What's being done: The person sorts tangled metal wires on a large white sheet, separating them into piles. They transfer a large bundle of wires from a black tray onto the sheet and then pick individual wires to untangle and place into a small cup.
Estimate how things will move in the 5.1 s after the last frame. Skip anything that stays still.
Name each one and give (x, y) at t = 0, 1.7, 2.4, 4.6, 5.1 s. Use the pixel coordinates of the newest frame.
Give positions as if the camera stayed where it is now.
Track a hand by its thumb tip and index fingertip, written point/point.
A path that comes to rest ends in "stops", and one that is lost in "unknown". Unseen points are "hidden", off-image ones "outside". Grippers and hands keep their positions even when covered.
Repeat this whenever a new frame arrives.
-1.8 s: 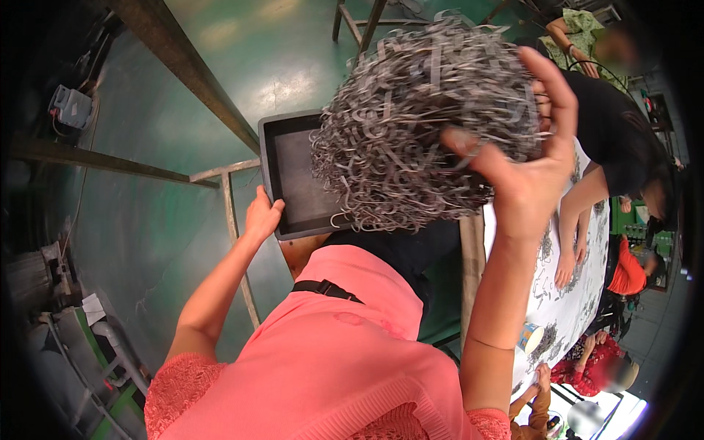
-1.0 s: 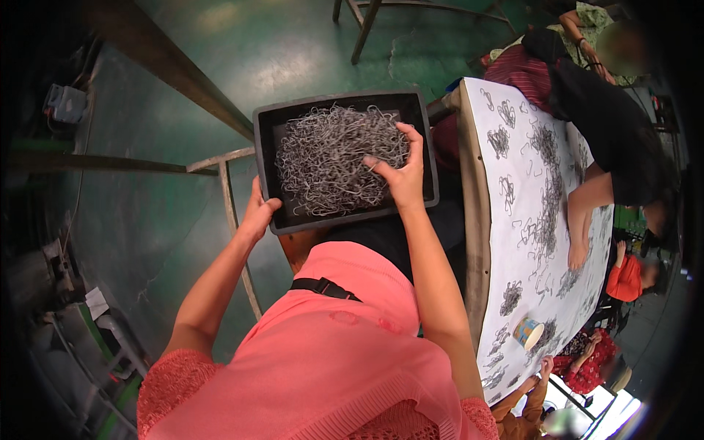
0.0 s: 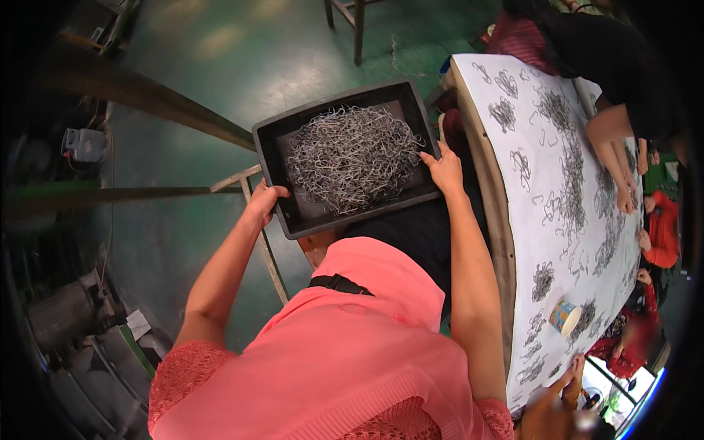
black plastic tray: (348, 158) (247, 202) (241, 205) hidden hidden
large tangled bundle of wire hooks: (352, 157) (244, 194) (240, 195) hidden hidden
left hand: (287, 194)/(285, 178) (257, 231)/(259, 230) (245, 232)/(250, 235) (442, 129)/(442, 130) (585, 256)/(588, 255)
right hand: (422, 154)/(432, 143) (410, 196)/(412, 185) (419, 189)/(418, 179) (443, 245)/(445, 245) (476, 301)/(480, 298)

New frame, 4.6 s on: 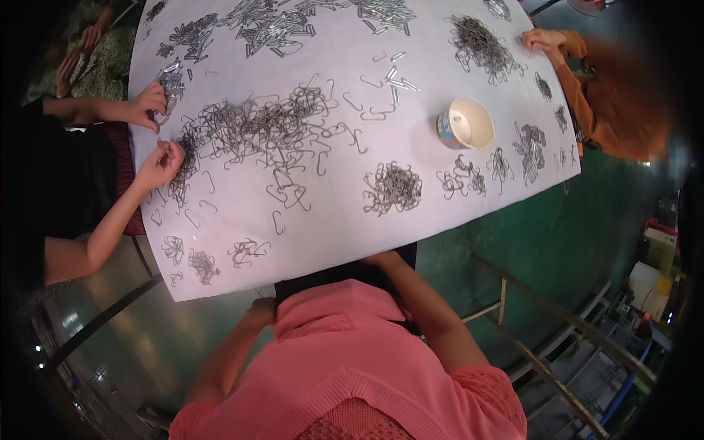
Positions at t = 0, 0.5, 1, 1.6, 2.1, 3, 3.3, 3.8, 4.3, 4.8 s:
bunch of flat silver clips: hidden hidden hidden hidden hidden (273, 33) (273, 33) (283, 33) (331, 66) (325, 67)
left hand: (237, 274)/(238, 266) (363, 76)/(363, 66) (371, 74)/(366, 71) (308, 252)/(318, 240) (284, 262)/(288, 248) (276, 148)/(283, 129) (303, 75)/(293, 59) (277, 33)/(267, 20) (344, 77)/(347, 61) (296, 192)/(296, 156)
right hand: (350, 249)/(353, 238) (400, 267)/(399, 256) (425, 258)/(425, 244) (372, 137)/(387, 110) (315, 107)/(348, 76) (328, 96)/(336, 76) (327, 37)/(325, 32) (323, 79)/(326, 60) (361, 135)/(357, 114) (323, 206)/(320, 194)

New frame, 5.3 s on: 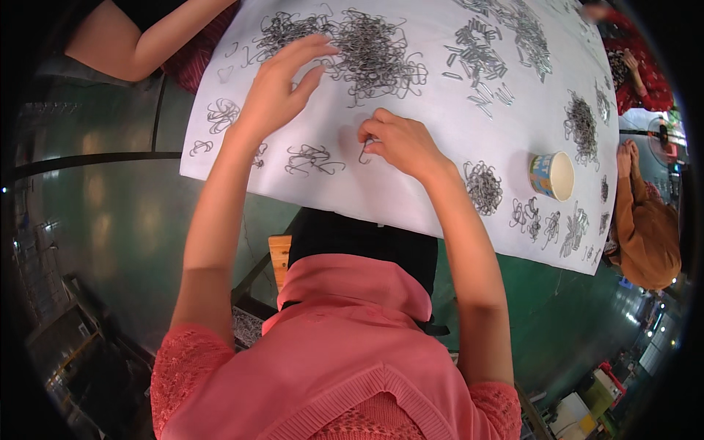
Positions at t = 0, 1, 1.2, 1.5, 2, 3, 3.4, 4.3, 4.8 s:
chain of metal hooks and clips: (364, 152) (478, 209) (482, 202) (475, 166) (491, 165) (452, 130) (380, 156) (362, 179) (350, 179)
left hand: (318, 69)/(335, 50) (478, 109)/(478, 102) (467, 118)/(463, 114) (459, 162)/(456, 159) (466, 134)/(467, 128) (451, 120)/(449, 119) (374, 161)/(375, 151) (350, 183)/(351, 175) (344, 182)/(344, 172)
right hand: (371, 145)/(370, 141) (488, 208)/(484, 204) (495, 196)/(488, 192) (479, 171)/(472, 168) (495, 166)/(491, 161) (452, 142)/(452, 140) (408, 89)/(415, 68) (425, 135)/(425, 129) (480, 180)/(481, 175)

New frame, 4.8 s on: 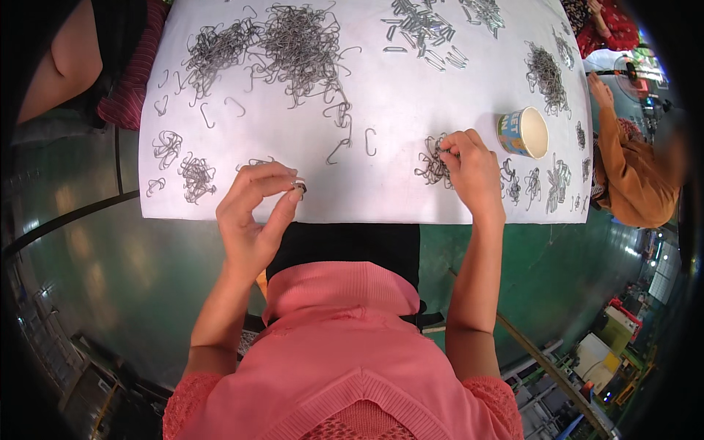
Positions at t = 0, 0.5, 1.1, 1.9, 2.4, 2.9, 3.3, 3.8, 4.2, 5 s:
chain of metal hooks and clips: (299, 189) (315, 177) (402, 159) (430, 136) (386, 119) (282, 73) (300, 73) (394, 93) (468, 98) (445, 119)
left hand: (295, 193)/(291, 184) (309, 185)/(308, 177) (385, 169)/(390, 157) (383, 51)/(380, 44) (390, 101)/(392, 91) (274, 74)/(275, 62) (292, 79)/(293, 66) (379, 107)/(389, 79) (379, 42)/(378, 30) (429, 45)/(424, 37)
right hand: (446, 155)/(446, 149) (366, 149)/(370, 146) (417, 155)/(415, 155) (435, 137)/(437, 132) (386, 131)/(388, 124) (340, 147)/(340, 143) (369, 116)/(370, 112) (421, 76)/(413, 74) (505, 94)/(503, 86) (467, 109)/(471, 98)

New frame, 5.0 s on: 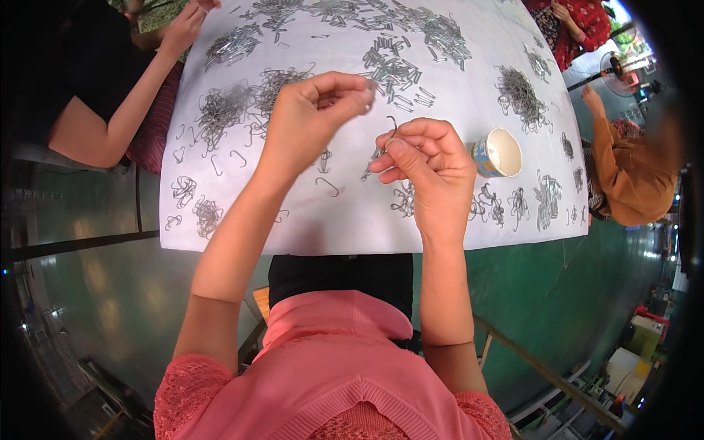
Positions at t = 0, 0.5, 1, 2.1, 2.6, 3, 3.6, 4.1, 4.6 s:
chain of metal hooks and clips: (378, 152) (333, 140) (214, 127) (193, 184) (188, 152) (169, 111) (195, 112) (212, 190) (351, 286)
left hand: (366, 95)/(367, 89) (322, 110)/(326, 94) (198, 106)/(198, 89) (146, 164)/(146, 142) (164, 135)/(163, 120) (143, 102)/(154, 82) (154, 105)/(167, 81) (174, 187)/(182, 160) (316, 304)/(313, 273)
right hand: (394, 140)/(399, 130) (361, 128)/(371, 117) (355, 175)/(351, 164) (370, 143)/(365, 140) (361, 159)/(367, 156) (305, 201)/(303, 195) (336, 162)/(340, 163) (361, 164)/(367, 160) (517, 211)/(519, 208)

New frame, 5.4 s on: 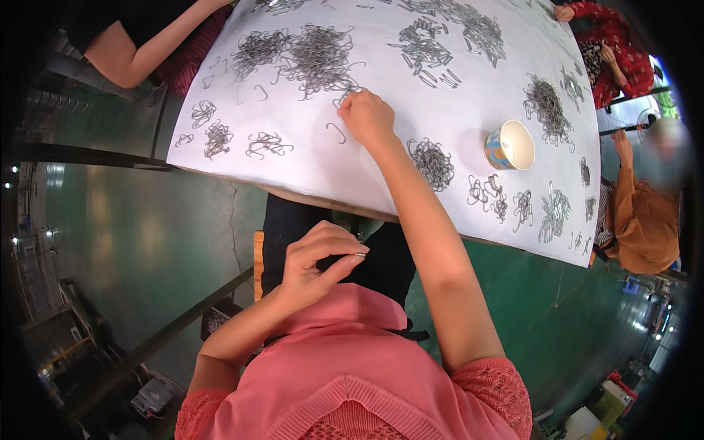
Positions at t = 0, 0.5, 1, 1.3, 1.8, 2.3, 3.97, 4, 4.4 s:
chain of metal hooks and clips: (360, 249) (358, 239) (372, 236) (372, 235) (381, 230) (377, 231) (365, 230) (361, 228) (360, 236)
bunch of flat silver clips: (424, 51) (424, 51) (424, 51) (424, 51) (423, 54) (423, 89) (416, 87) stops
left hand: (356, 258)/(358, 251) (354, 244)/(360, 235) (364, 238)/(370, 219) (364, 176)/(373, 163) (439, 65)/(434, 46) (455, 84)/(452, 80) (353, 232)/(358, 224) (352, 233)/(357, 224) (354, 244)/(358, 236)
right hand: (343, 112)/(346, 111) (369, 154)/(368, 156) (385, 234)/(386, 233) (378, 249)/(384, 245) (378, 253)/(384, 247) (374, 254)/(379, 248) (368, 238)/(374, 229) (372, 235)/(378, 225) (359, 108)/(364, 106)

